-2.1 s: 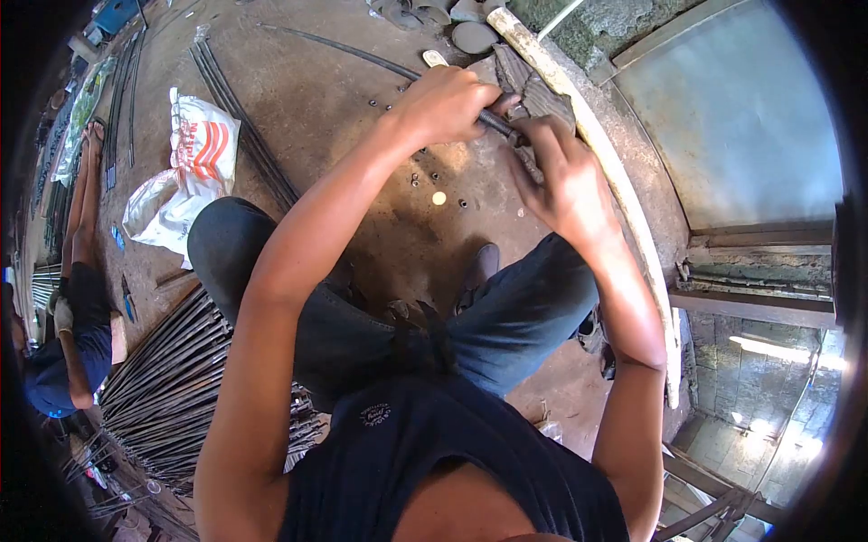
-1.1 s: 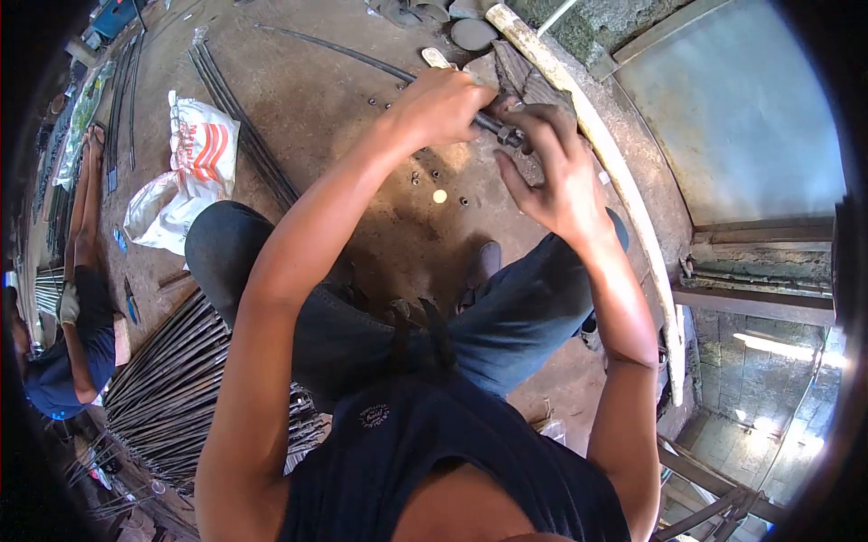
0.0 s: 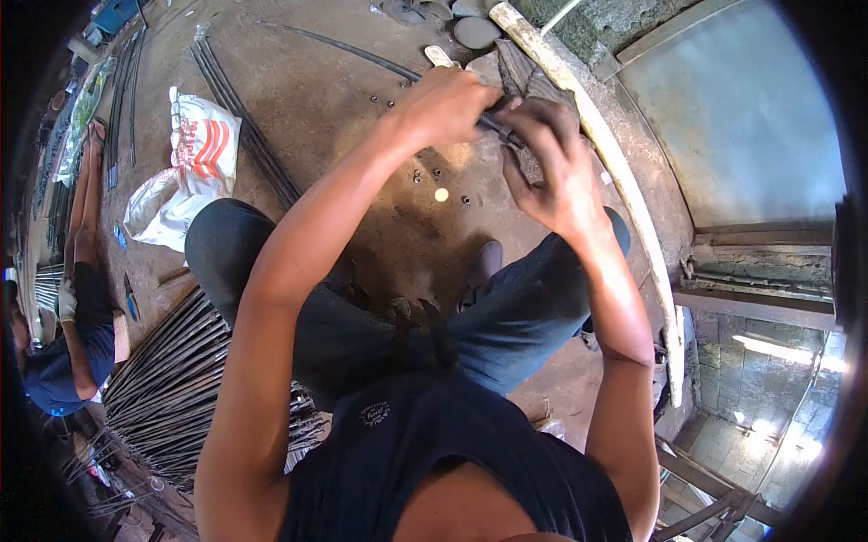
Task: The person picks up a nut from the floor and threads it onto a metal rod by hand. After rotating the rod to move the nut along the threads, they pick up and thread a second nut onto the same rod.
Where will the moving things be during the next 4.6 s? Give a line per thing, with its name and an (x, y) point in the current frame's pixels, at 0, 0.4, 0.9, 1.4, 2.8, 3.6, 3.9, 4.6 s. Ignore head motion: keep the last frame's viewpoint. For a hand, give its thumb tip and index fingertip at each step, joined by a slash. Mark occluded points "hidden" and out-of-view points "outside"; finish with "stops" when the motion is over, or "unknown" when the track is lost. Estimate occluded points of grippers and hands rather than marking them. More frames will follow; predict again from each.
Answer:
long dark metal rod with threaded end: (400, 69) (403, 70) (400, 69) (400, 71) (432, 88) (415, 81) (407, 81) (405, 81)
steel hex nut: (505, 133) (502, 129) (501, 131) (500, 131) hidden (508, 143) stops
left hand: (475, 128)/(481, 106) (475, 125)/(485, 106) (481, 123)/(483, 106) (476, 130)/(481, 107) (495, 143)/(499, 125) (484, 128)/(487, 108) (476, 116)/(471, 104) (478, 113)/(469, 102)
right hand: (503, 146)/(511, 113) (498, 144)/(519, 96) (493, 143)/(508, 110) (499, 138)/(511, 112) (512, 168)/(521, 146) (509, 158)/(518, 142) (504, 153)/(517, 135) (486, 160)/(516, 117)

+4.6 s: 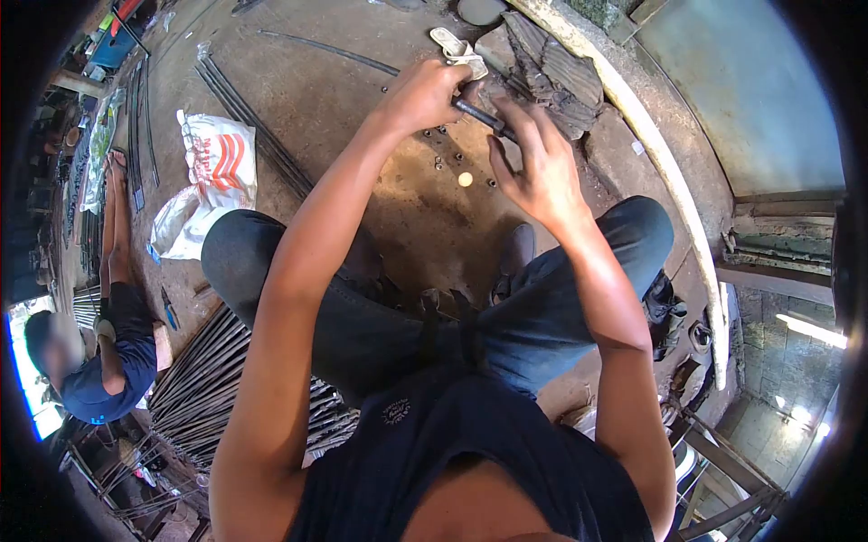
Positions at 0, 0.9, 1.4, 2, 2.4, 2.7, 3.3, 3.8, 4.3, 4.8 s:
long dark metal rod with threaded end: (391, 70) (390, 73) (391, 72) (393, 78) (395, 89) (399, 93) (399, 98) (394, 104) (400, 105) (447, 59)
steel hex nut: (500, 127) (497, 129) (493, 128) (494, 138) (496, 149) (496, 157) (495, 164) (491, 175) (494, 169) (496, 69)
left hand: (475, 92)/(465, 82) (473, 101)/(462, 90) (477, 90)/(463, 84) (468, 107)/(461, 96) (468, 119)/(462, 111) (470, 127)/(465, 118) (466, 139)/(463, 129) (460, 150)/(455, 142) (458, 145)/(457, 137) (447, 57)/(442, 49)
right hand: (483, 144)/(508, 91) (483, 147)/(492, 107) (487, 137)/(501, 121) (490, 153)/(502, 135) (487, 156)/(503, 154) (501, 140)/(502, 172) (484, 172)/(498, 196) (499, 186)/(503, 181) (507, 139)/(508, 170) (504, 138)/(498, 145)

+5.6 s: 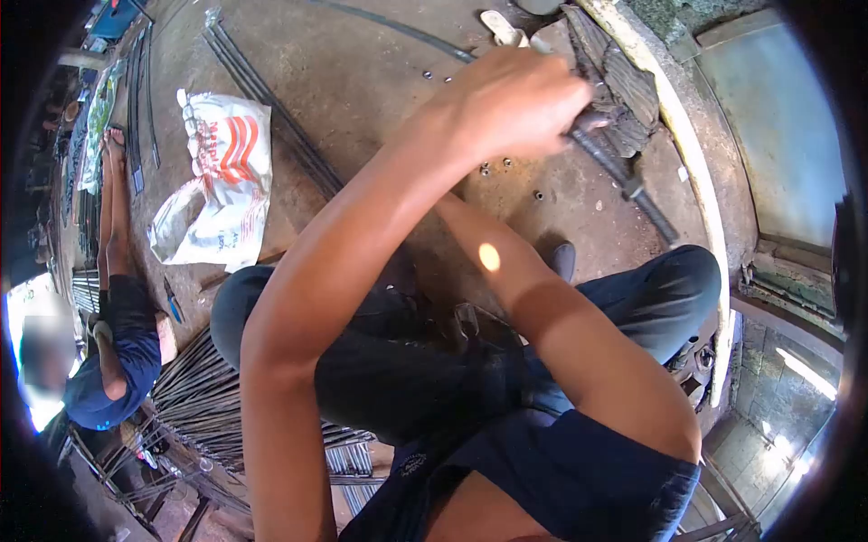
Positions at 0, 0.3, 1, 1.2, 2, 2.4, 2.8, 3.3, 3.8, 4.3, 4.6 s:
long dark metal rod with threaded end: (461, 54) (478, 67) (482, 76) (482, 72) (486, 71) (485, 77) (481, 77) stops
steel hex nut: (632, 190) (611, 182) (596, 171) (604, 172) (607, 172) (607, 178) (605, 178) stops
steel hex nut: hidden hidden (680, 269) (667, 253) (667, 240) (660, 237) (654, 239) stops
left hand: (571, 128)/(555, 109) (563, 137)/(563, 121) (585, 131)/(556, 121) (596, 127)/(558, 118) (593, 124)/(555, 113) (596, 131)/(559, 118) (578, 135)/(559, 119) stops
right hand: (412, 175)/(413, 170) (492, 152)/(492, 151) (664, 276)/(692, 255) (653, 262)/(681, 241) (655, 249)/(679, 239) (658, 238)/(661, 243) (667, 219)/(645, 251) (658, 224)/(635, 271) (648, 255)/(663, 238) (646, 258)/(664, 241) (641, 255)/(664, 234)

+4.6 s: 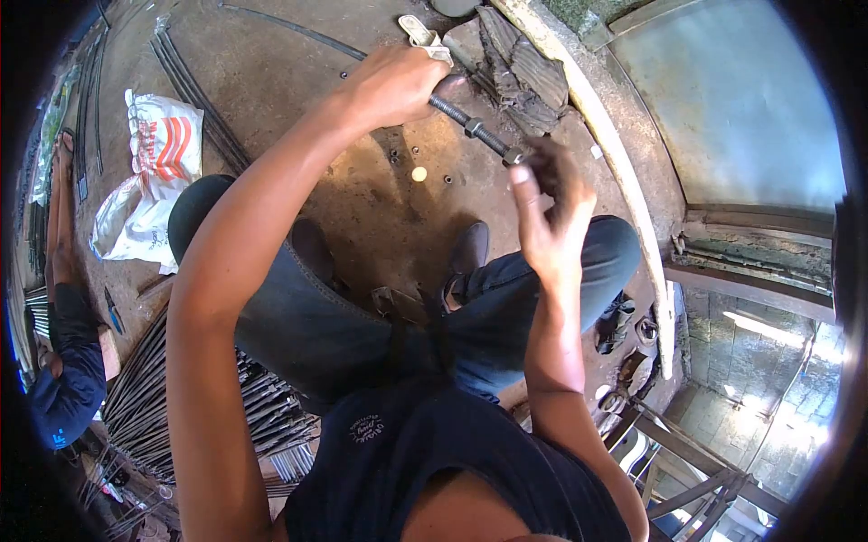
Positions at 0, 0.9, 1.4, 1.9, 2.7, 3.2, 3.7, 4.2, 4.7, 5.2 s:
long dark metal rod with threaded end: (361, 56) (361, 58) (363, 59) (374, 68) (375, 78) (377, 83) (374, 87) stops
steel hex nut: (472, 127) (474, 129) (472, 132) (475, 139) (475, 150) (472, 157) (468, 161) stops
steel hex nut: (513, 157) (509, 158) (507, 157) (505, 164) (502, 174) (498, 179) (495, 184) (493, 186) (488, 191) (487, 191)
left hand: (450, 87)/(426, 85) (447, 90)/(426, 86) (447, 92)/(425, 88) (438, 101)/(431, 94) (427, 116)/(421, 112) (426, 124)/(423, 118) (422, 129)/(418, 126) stops
right hand: (504, 169)/(526, 149) (500, 160)/(513, 152) (497, 159)/(515, 152) (500, 158)/(510, 169) (480, 190)/(511, 186) (505, 160)/(496, 215) (490, 167)/(488, 205) (493, 170)/(494, 208) (487, 179)/(491, 208) (477, 185)/(486, 199)

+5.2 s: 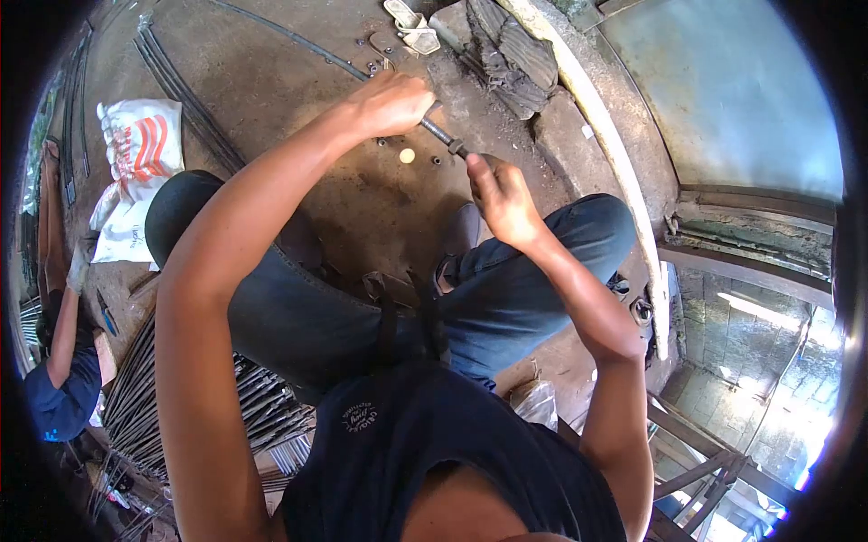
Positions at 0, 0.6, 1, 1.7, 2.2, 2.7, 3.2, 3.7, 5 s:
steel hex nut: (454, 146) (451, 151) (460, 129) (458, 133) (454, 142) (462, 132) stops
steel hex nut: (475, 171) (475, 171) (487, 148) (483, 157) (481, 163) (489, 151) stops
left hand: (412, 113)/(407, 109) (406, 115)/(407, 113) (420, 93)/(418, 91) (414, 102)/(411, 96) (410, 106)/(411, 102) (422, 97)/(415, 91) (422, 100)/(413, 96) stops
right hand: (464, 165)/(475, 179) (464, 182)/(489, 170) (488, 136)/(491, 169) (467, 154)/(483, 168) (465, 169)/(491, 166) (477, 157)/(497, 158) (474, 151)/(490, 154) (480, 149)/(497, 159) (483, 151)/(501, 156)

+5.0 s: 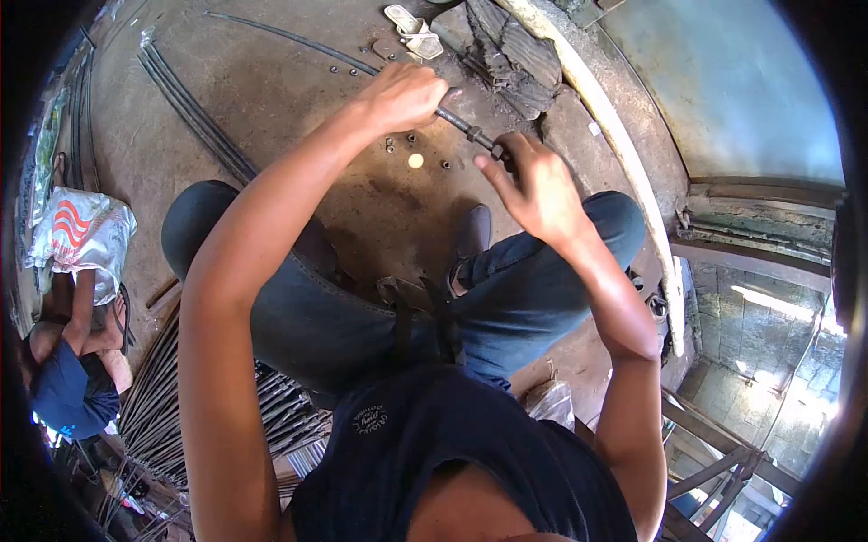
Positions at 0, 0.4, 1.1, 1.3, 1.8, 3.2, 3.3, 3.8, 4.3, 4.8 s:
long dark metal rod with threaded end: (369, 69) (368, 73) (370, 68) (372, 68) (371, 69) (371, 70) (371, 68) (372, 63) (390, 38) (392, 49)
steel hex nut: (473, 133) (470, 139) (476, 132) (472, 131) (472, 132) (474, 134) (475, 130) (484, 126) (502, 91) (495, 105)
steel hex nut: (498, 150) (496, 155) (501, 149) (500, 149) (500, 151) (499, 149) (501, 144) (510, 141) (533, 108) hidden
left hand: (423, 107)/(422, 97) (428, 109)/(422, 103) (423, 104)/(427, 95) (424, 107)/(424, 97) (425, 105)/(424, 96) (424, 108)/(423, 101) (425, 103)/(421, 99) (434, 100)/(421, 98) (463, 84)/(479, 58) (453, 93)/(476, 58)
right hand: (488, 151)/(506, 155) (481, 159)/(496, 168) (496, 144)/(497, 171) (487, 153)/(505, 151) (501, 159)/(509, 143) (488, 158)/(509, 155) (489, 154)/(510, 149) (496, 152)/(523, 140) (527, 92)/(535, 123) (513, 106)/(509, 134)

